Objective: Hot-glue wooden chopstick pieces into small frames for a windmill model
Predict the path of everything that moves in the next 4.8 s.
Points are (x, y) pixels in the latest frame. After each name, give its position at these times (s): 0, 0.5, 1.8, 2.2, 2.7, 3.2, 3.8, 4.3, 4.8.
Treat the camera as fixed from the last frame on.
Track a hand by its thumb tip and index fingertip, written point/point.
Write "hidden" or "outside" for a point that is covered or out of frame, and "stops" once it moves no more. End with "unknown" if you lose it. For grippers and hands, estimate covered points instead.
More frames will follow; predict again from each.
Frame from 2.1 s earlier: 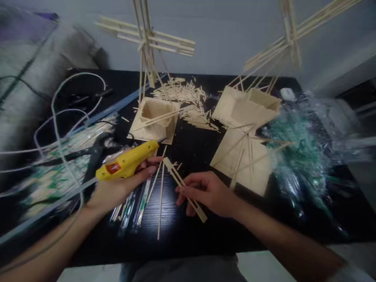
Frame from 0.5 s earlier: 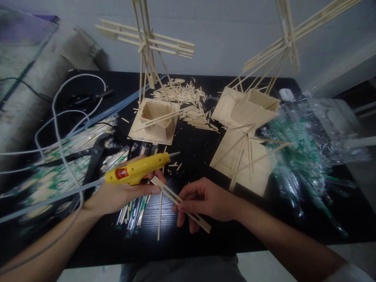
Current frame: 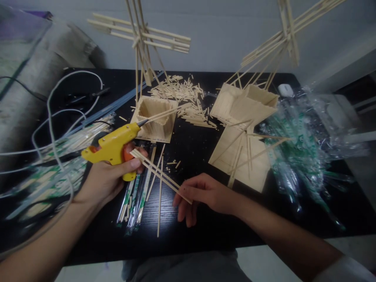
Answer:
yellow hot glue gun: (115, 145) (112, 144) (112, 143) (112, 143) (115, 144) (126, 160) (127, 164) (125, 161) (121, 159)
narrow wooden chopstick frame: (161, 175) (157, 172) (155, 172) (156, 173) (158, 179) (174, 189) (177, 191) stops
left hand: (145, 161)/(131, 155) (139, 155)/(130, 149) (140, 158)/(133, 157) (138, 159)/(133, 160) (140, 159)/(133, 159) (157, 179)/(141, 171) (160, 182)/(141, 177) (158, 177)/(140, 172) (155, 177)/(138, 173)
right hand: (178, 188)/(175, 207) (177, 192)/(179, 209) (177, 198)/(175, 209) (177, 205)/(174, 212) (178, 202)/(168, 202) (176, 199)/(174, 208) (176, 199)/(180, 212) stops

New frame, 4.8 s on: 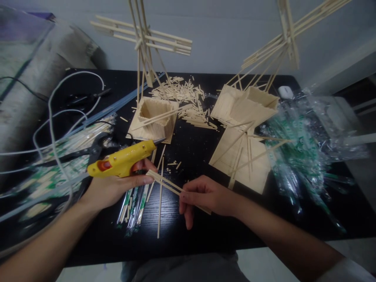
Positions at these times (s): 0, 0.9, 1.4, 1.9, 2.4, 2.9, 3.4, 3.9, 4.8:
yellow hot glue gun: (122, 160) (127, 165) (121, 160) (119, 156) (108, 149) (109, 149) (111, 149) stops
left hand: (155, 177)/(138, 173) (160, 185)/(141, 178) (154, 176)/(137, 172) (151, 171)/(136, 168) (145, 163)/(126, 161) (145, 165)/(126, 162) (148, 164)/(129, 162) stops
right hand: (177, 199)/(183, 213) (176, 199)/(183, 216) (178, 197)/(183, 213) (179, 193)/(183, 211) stops

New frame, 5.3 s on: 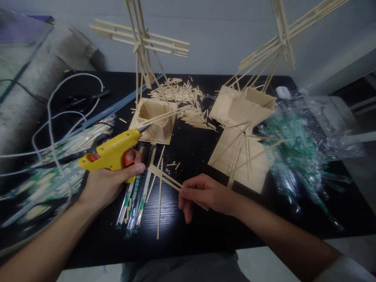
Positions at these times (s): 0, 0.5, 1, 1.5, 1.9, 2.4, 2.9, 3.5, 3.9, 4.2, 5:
yellow hot glue gun: (112, 151) (113, 151) (113, 151) (113, 151) (112, 151) (109, 151) (121, 158) (127, 168) (128, 165) (124, 162) (129, 159)
narrow wooden chopstick frame: (178, 187) (178, 187) (178, 187) (178, 187) (178, 187) (178, 187) (178, 188) (176, 195) (176, 193) (177, 193) (175, 190)
left hand: (145, 165)/(128, 163) (146, 165)/(130, 164) (146, 166)/(130, 164) (147, 166)/(130, 165) (146, 167)/(128, 164) (141, 157)/(128, 163) (152, 176)/(151, 162) (160, 185)/(154, 180) (158, 183)/(152, 177) (156, 179)/(149, 174) (156, 173)/(149, 169)
right hand: (178, 192)/(182, 209) (177, 192)/(181, 209) (177, 192)/(181, 209) (177, 191)/(181, 208) (177, 191)/(182, 208) (176, 192)/(181, 208) (176, 193)/(181, 209) (175, 201)/(181, 217) (176, 198)/(181, 214) (175, 197)/(182, 215) (168, 209)/(180, 217)

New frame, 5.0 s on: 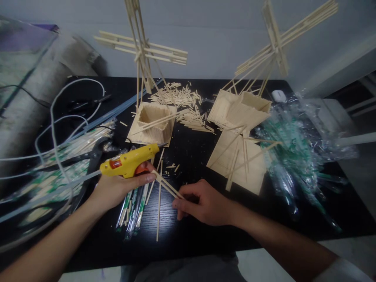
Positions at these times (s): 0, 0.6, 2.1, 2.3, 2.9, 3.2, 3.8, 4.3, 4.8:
yellow hot glue gun: (130, 161) (144, 175) (115, 151) (112, 151) (106, 148) (109, 149) (105, 152) (130, 167) (122, 157)
narrow wooden chopstick frame: (175, 192) (185, 205) (163, 170) (160, 169) (158, 168) (158, 171) (158, 174) (173, 195) (176, 190)
left hand: (156, 175)/(149, 171) (164, 189)/(158, 182) (142, 153)/(133, 155) (140, 154)/(130, 156) (137, 153)/(128, 153) (142, 155)/(129, 157) (136, 152)/(131, 158) (153, 169)/(140, 167) (141, 157)/(140, 156)
right hand: (168, 210)/(179, 219) (168, 204)/(176, 211) (171, 184)/(173, 191) (171, 185)/(174, 192) (171, 187)/(174, 192) (171, 188)/(174, 193) (172, 189)/(173, 196) (169, 199)/(170, 199) (172, 197)/(178, 188)

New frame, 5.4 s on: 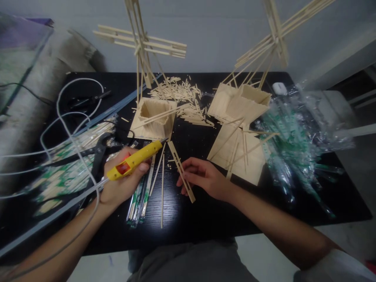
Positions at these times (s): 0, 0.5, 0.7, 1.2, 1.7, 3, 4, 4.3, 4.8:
yellow hot glue gun: (134, 161) (135, 158) (137, 157) (129, 154) (128, 154) (132, 162) (141, 171) (140, 171) (137, 168)
narrow wooden chopstick frame: (182, 172) (192, 155) (193, 165) (193, 168) (189, 190) (187, 168) stops
left hand: (149, 161)/(144, 162) (147, 161)/(141, 156) (151, 160)/(149, 159) (155, 157)/(150, 164) (158, 164)/(142, 166) (147, 164)/(146, 166) (155, 172)/(148, 174) (153, 173)/(147, 174) (152, 168)/(144, 173)
right hand: (180, 175)/(181, 173) (188, 155)/(183, 165) (187, 160)/(181, 173) (184, 175)/(191, 172) (183, 191)/(170, 177) (183, 172)/(183, 177) stops

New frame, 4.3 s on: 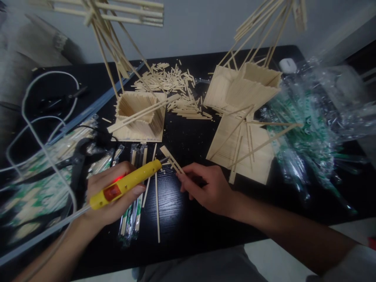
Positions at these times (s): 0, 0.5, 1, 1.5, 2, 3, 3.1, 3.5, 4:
yellow hot glue gun: (126, 183) (121, 180) (119, 178) (119, 179) (125, 182) (121, 178) (119, 176) (125, 176) (136, 181)
left hand: (143, 183)/(136, 185) (140, 178)/(131, 184) (135, 176)/(129, 183) (137, 176)/(134, 179) (142, 181)/(136, 182) (138, 175)/(129, 183) (138, 174)/(128, 181) (144, 178)/(138, 172) (153, 184)/(148, 174)

